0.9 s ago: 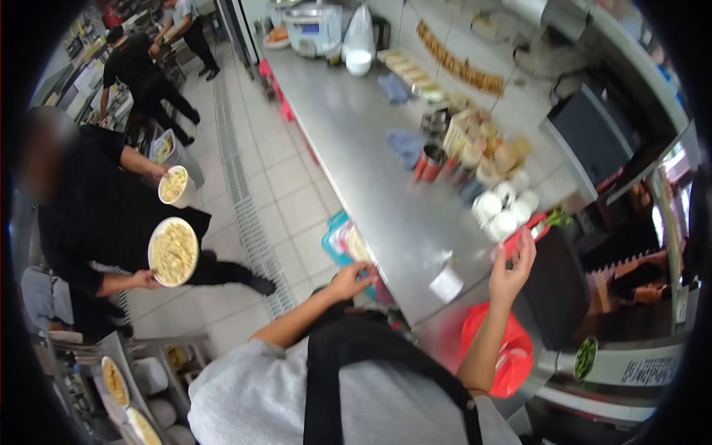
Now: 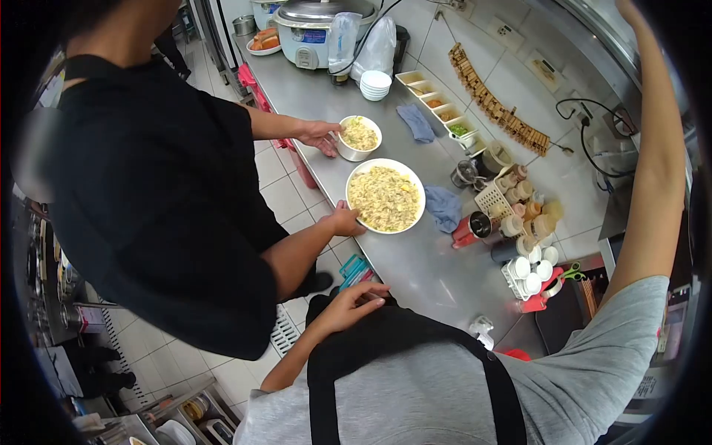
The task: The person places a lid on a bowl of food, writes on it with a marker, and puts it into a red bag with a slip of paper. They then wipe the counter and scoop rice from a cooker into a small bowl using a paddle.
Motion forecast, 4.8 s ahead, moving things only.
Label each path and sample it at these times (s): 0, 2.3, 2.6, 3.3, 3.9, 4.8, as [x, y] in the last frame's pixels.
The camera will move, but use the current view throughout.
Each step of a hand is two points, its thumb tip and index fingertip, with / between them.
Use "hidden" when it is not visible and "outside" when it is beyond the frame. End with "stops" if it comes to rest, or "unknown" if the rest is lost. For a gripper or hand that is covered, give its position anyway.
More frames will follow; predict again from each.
large white plate of fried rice: [385, 196] [385, 196] [392, 184] [397, 151] stops

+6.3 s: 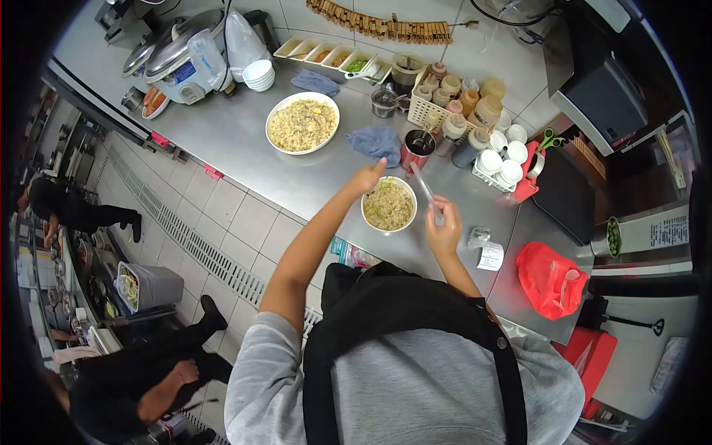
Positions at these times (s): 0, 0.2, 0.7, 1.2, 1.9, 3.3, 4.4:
white paper bowl of fried rice: [388, 205] [388, 205] [388, 205] [388, 205] [388, 205] [407, 211] [424, 213]
clear plastic lid: [424, 187] [421, 187] [396, 198] [401, 195] [402, 197] [410, 208] [424, 212]
left hand: [385, 157]/[383, 172] [388, 155]/[390, 172] [375, 157]/[377, 172] [375, 159]/[374, 167] [377, 192]/[379, 189] [393, 178]/[393, 177] [529, 166]/[529, 195]
right hand: [431, 205]/[434, 202] [433, 205]/[436, 203] [399, 219]/[401, 217] [408, 211]/[411, 209] [411, 210]/[414, 209] [387, 227]/[426, 187] [537, 240]/[534, 244]

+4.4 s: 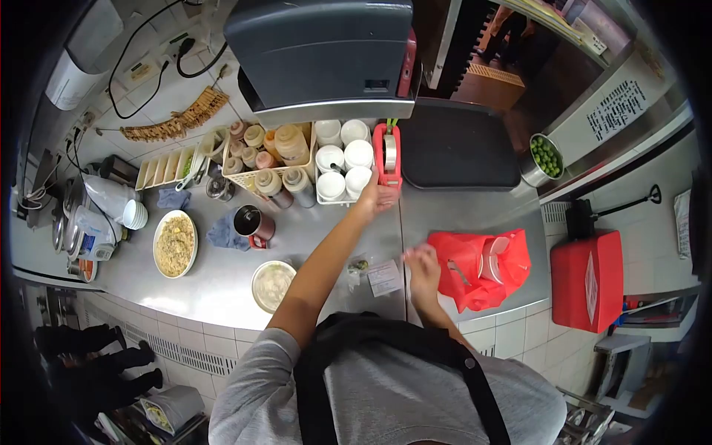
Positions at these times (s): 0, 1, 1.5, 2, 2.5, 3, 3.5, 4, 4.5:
white paper bowl of fried rice: [274, 286] [274, 286] [275, 293] [252, 294] [252, 294] [252, 294] [252, 294] [263, 276] [269, 273]
clear plastic lid: [274, 285] [274, 285] [275, 291] [252, 293] [252, 293] [252, 293] [252, 293] [263, 275] [269, 272]
black marker pen: hidden hidden hidden hidden [331, 171] [274, 267] [266, 289] [269, 265] [268, 269]
left hand: [372, 164]/[397, 189] [265, 240]/[267, 244] [261, 274]/[262, 277] [280, 289]/[250, 275] [289, 284]/[290, 259] [274, 298]/[247, 274] [269, 319]/[255, 326] [255, 285]/[261, 291] [257, 283]/[264, 289]
right hand: [406, 252]/[408, 257] [365, 303]/[368, 311] [304, 294]/[308, 297] [313, 278]/[316, 277] [322, 178]/[332, 164] [283, 242]/[285, 243] [250, 288]/[259, 289] [261, 277]/[260, 274] [263, 280]/[263, 276]

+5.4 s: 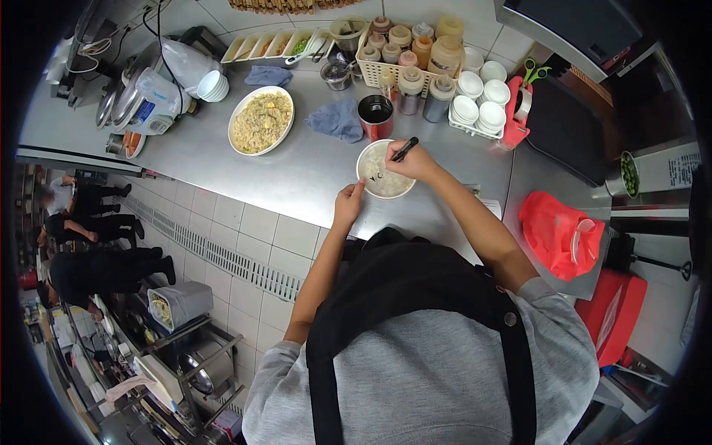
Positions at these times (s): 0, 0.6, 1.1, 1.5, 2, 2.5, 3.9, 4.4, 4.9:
white paper bowl of fried rice: [386, 169] [386, 169] [390, 169] [390, 169] [390, 169] [403, 179] [569, 229] [579, 229] [579, 229]
clear plastic lid: [386, 168] [386, 168] [390, 167] [390, 167] [390, 167] [403, 178] [569, 227] [580, 228] [580, 228]
black marker pen: [403, 151] [399, 152] [377, 164] [384, 200] [485, 101] [483, 94] stops
red carrier bag: [561, 235] [561, 235] [561, 235] [561, 235] [561, 235] [561, 235] [578, 237] [573, 233] [581, 239]
small clear condiment packet: [473, 189] [473, 189] [473, 189] [473, 189] [473, 189] [473, 189] [473, 189] [473, 189] [463, 205]
left hand: [362, 177]/[365, 192] [362, 177]/[360, 187] [337, 167]/[358, 161] [341, 178]/[371, 164] [359, 207]/[361, 200] [380, 172]/[380, 177] [567, 208]/[552, 208] [489, 210]/[469, 182] [464, 202]/[464, 192]
right hand: [387, 162]/[391, 160] [388, 168]/[393, 165] [357, 182]/[362, 174] [366, 211]/[373, 203] [478, 99]/[489, 92] [426, 188]/[421, 187] [573, 244]/[570, 237] [576, 262]/[574, 266] [504, 218]/[508, 192]

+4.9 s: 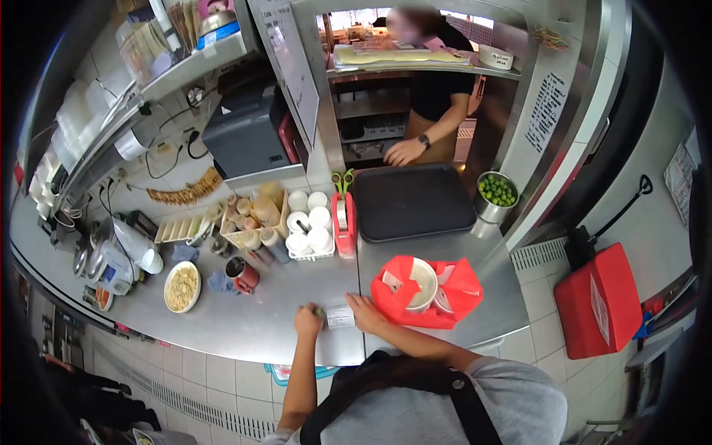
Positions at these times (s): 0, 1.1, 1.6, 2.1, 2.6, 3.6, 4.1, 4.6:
red carrier bag: [427, 291] [427, 291] [440, 291] [443, 280] [441, 283] [432, 281] [414, 289] [418, 284]
white paper order slip: [339, 316] [428, 292] [432, 288] stops
small clear condiment packet: [319, 316] [355, 254] [459, 268] [454, 291] [454, 291] [454, 291] hidden hidden
clear wrapped plastic cutlery: hidden hidden hidden hidden hidden [497, 296] [437, 258] hidden
left hand: [319, 313]/[316, 305] [362, 262]/[360, 240] [453, 273]/[459, 258] [450, 292]/[454, 255] [411, 284]/[393, 279] [402, 257]/[406, 260] [405, 258]/[404, 265] [392, 253]/[396, 261]
right hand: [358, 312]/[347, 291] [434, 279]/[424, 264] [482, 275]/[484, 271] [484, 354]/[488, 354] [464, 319]/[465, 315] [499, 300]/[502, 296] [431, 258]/[438, 258] [457, 278]/[469, 242]

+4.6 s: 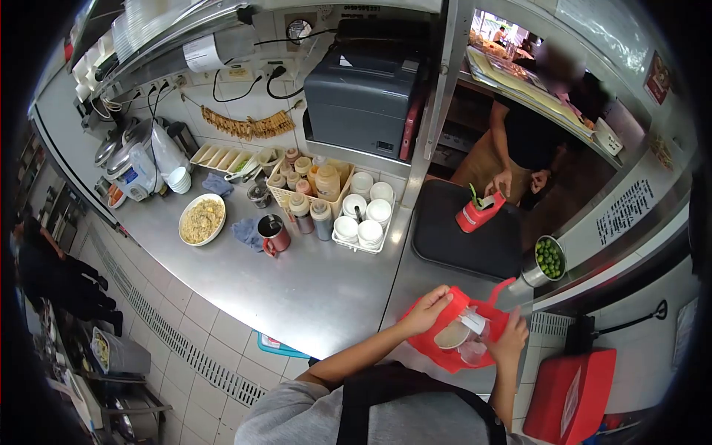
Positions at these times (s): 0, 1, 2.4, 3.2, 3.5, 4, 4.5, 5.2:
white paper bowl of fried rice: [452, 333] [472, 306] hidden hidden hidden hidden hidden hidden
clear plastic lid: [452, 332] [472, 305] hidden hidden hidden hidden hidden hidden
red carrier bag: [458, 329] [488, 321] [499, 234] stops
left hand: [452, 292]/[451, 301] [461, 284]/[455, 289] [445, 346]/[461, 343] outside unknown
right hand: [489, 333]/[518, 306] [549, 313]/[555, 299] [477, 315]/[503, 302] [424, 359]/[438, 342] [420, 364]/[431, 348] [421, 311]/[447, 292] [391, 118]/[420, 97] [344, 325]/[349, 295]

